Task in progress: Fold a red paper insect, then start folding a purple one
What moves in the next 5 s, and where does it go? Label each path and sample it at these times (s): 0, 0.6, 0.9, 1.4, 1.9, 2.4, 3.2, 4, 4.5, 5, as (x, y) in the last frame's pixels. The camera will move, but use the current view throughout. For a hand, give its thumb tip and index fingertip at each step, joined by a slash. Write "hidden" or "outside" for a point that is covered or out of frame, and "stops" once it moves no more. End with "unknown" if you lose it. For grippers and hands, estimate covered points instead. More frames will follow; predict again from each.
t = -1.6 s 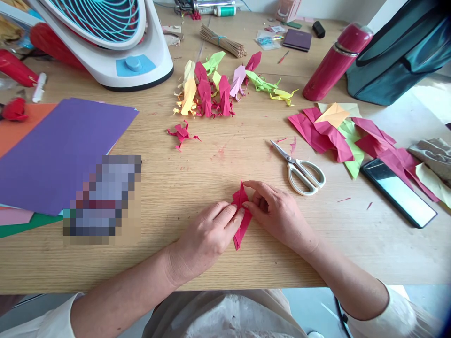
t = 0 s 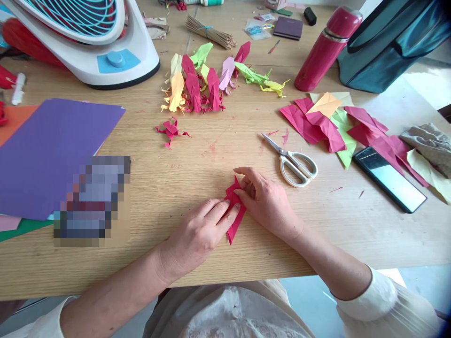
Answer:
left hand: (224, 221)/(240, 204) (225, 219)/(238, 205) (225, 220)/(237, 207) (226, 220)/(238, 204) (224, 219)/(240, 204) (224, 219)/(242, 203) (230, 218)/(239, 203) (227, 211)/(240, 193) (227, 204)/(229, 204) (224, 212)/(237, 204)
right hand: (241, 191)/(235, 175) (241, 192)/(240, 185) (249, 193)/(240, 189) (255, 222)/(240, 209) (255, 222)/(241, 210) (256, 225)/(241, 214) (257, 225)/(236, 210) (254, 227)/(236, 209) (254, 227)/(237, 214) (257, 228)/(236, 217)

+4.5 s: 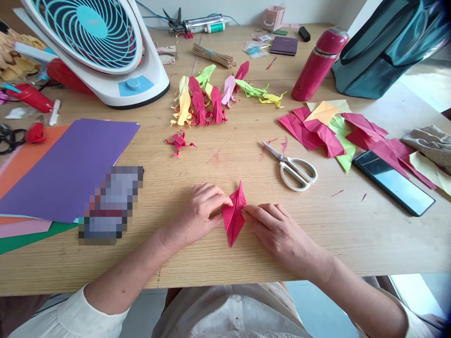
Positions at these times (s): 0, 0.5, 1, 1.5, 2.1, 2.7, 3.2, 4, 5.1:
left hand: (230, 208)/(232, 208) (228, 215)/(239, 208) (228, 220)/(238, 208) (232, 224)/(231, 209) (215, 233)/(229, 227) (213, 237)/(229, 228) (210, 239)/(229, 229) (208, 236)/(230, 228) (220, 248)/(232, 228)
right hand: (256, 230)/(240, 217) (258, 230)/(238, 220) (244, 229)/(238, 217) (230, 221)/(229, 221) (236, 211)/(238, 219) (230, 201)/(236, 208) (236, 199)/(242, 203) (241, 199)/(238, 194) (241, 240)/(231, 221)

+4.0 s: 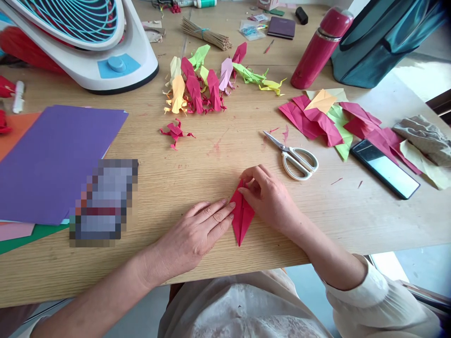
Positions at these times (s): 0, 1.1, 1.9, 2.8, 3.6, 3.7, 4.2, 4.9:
left hand: (214, 229)/(236, 220) (227, 240)/(238, 220) (226, 232)/(234, 212) (225, 237)/(237, 211) (248, 241)/(251, 194) (248, 242)/(249, 194) (245, 229)/(248, 190) (240, 212)/(244, 185)
right hand: (246, 190)/(243, 186) (248, 231)/(237, 212) (246, 230)/(236, 212) (247, 229)/(238, 213) (241, 233)/(238, 215) (241, 232)/(238, 214) (242, 232)/(236, 213) (249, 233)/(240, 217)

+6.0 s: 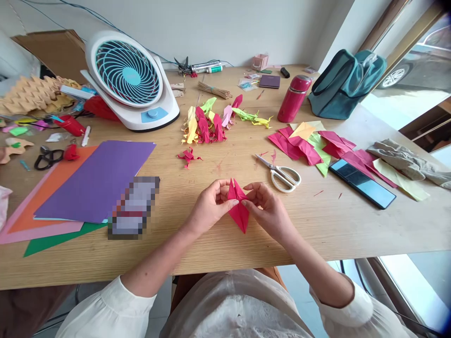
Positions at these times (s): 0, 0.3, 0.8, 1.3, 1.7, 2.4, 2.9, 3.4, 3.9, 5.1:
red diamond-shaped folded paper: (238, 206) (233, 193) (230, 198) (229, 202) (229, 204) (237, 189) (236, 189) (237, 190) (235, 191) (228, 191)
left hand: (240, 201)/(235, 187) (240, 182)/(235, 184) (238, 185)/(230, 191) (235, 181)/(222, 194) (227, 175)/(223, 193) (233, 183)/(225, 194) (230, 184)/(222, 193) (232, 186)/(222, 194) (233, 188)/(221, 195) (229, 193)/(229, 192)
right hand: (243, 202)/(244, 193) (233, 190)/(236, 187) (223, 195)/(239, 204) (224, 199)/(242, 207) (225, 204)/(241, 211) (231, 184)/(239, 197) (232, 184)/(240, 193) (234, 183)/(239, 193) (232, 185)/(237, 191) (234, 181)/(240, 189)

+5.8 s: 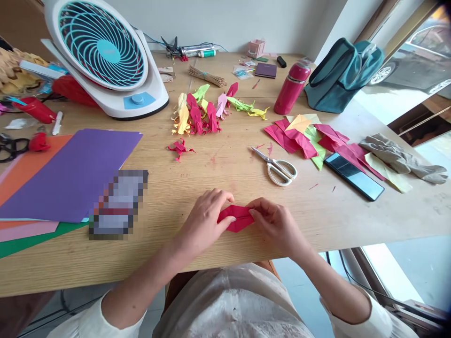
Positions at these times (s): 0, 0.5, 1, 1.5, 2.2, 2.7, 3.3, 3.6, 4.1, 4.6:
red diamond-shaped folded paper: (237, 217) (242, 229) (243, 233) (242, 240) (239, 241) (240, 246) (240, 244) (239, 240) stops
left hand: (230, 214)/(233, 207) (248, 268)/(245, 225) (249, 275)/(245, 228) (243, 278)/(242, 235) (234, 262)/(242, 246) (236, 263)/(244, 257) stops
right hand: (250, 211)/(247, 215) (253, 243)/(246, 217) (241, 264)/(245, 225) (246, 263)/(248, 235) (247, 263)/(249, 235) (256, 263)/(249, 253) (258, 258)/(250, 256) (264, 256)/(252, 245) (255, 256)/(248, 252) (256, 256)/(249, 257)

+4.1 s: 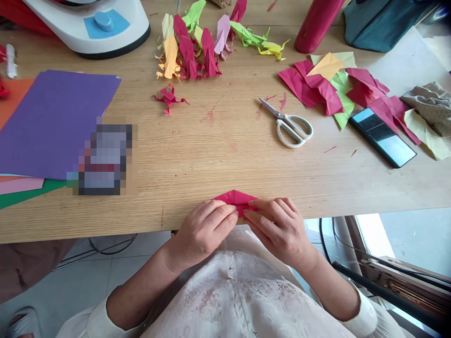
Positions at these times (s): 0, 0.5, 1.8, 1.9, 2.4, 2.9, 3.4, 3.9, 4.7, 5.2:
left hand: (230, 219)/(240, 215) (230, 221)/(238, 216) (235, 213)/(240, 215) (235, 214)/(239, 215) (237, 212)/(246, 211) (236, 211)/(244, 210) (239, 210)/(244, 210) (237, 211)/(244, 210) (233, 208)/(234, 212) (232, 203)/(231, 211)
right hand: (253, 217)/(246, 213) (253, 218)/(245, 218) (260, 218)/(249, 210) (256, 213)/(244, 209) (251, 213)/(248, 212) (259, 209)/(256, 211) (266, 208)/(262, 210) (265, 205)/(262, 209) (259, 204)/(257, 210) (256, 205)/(258, 209)

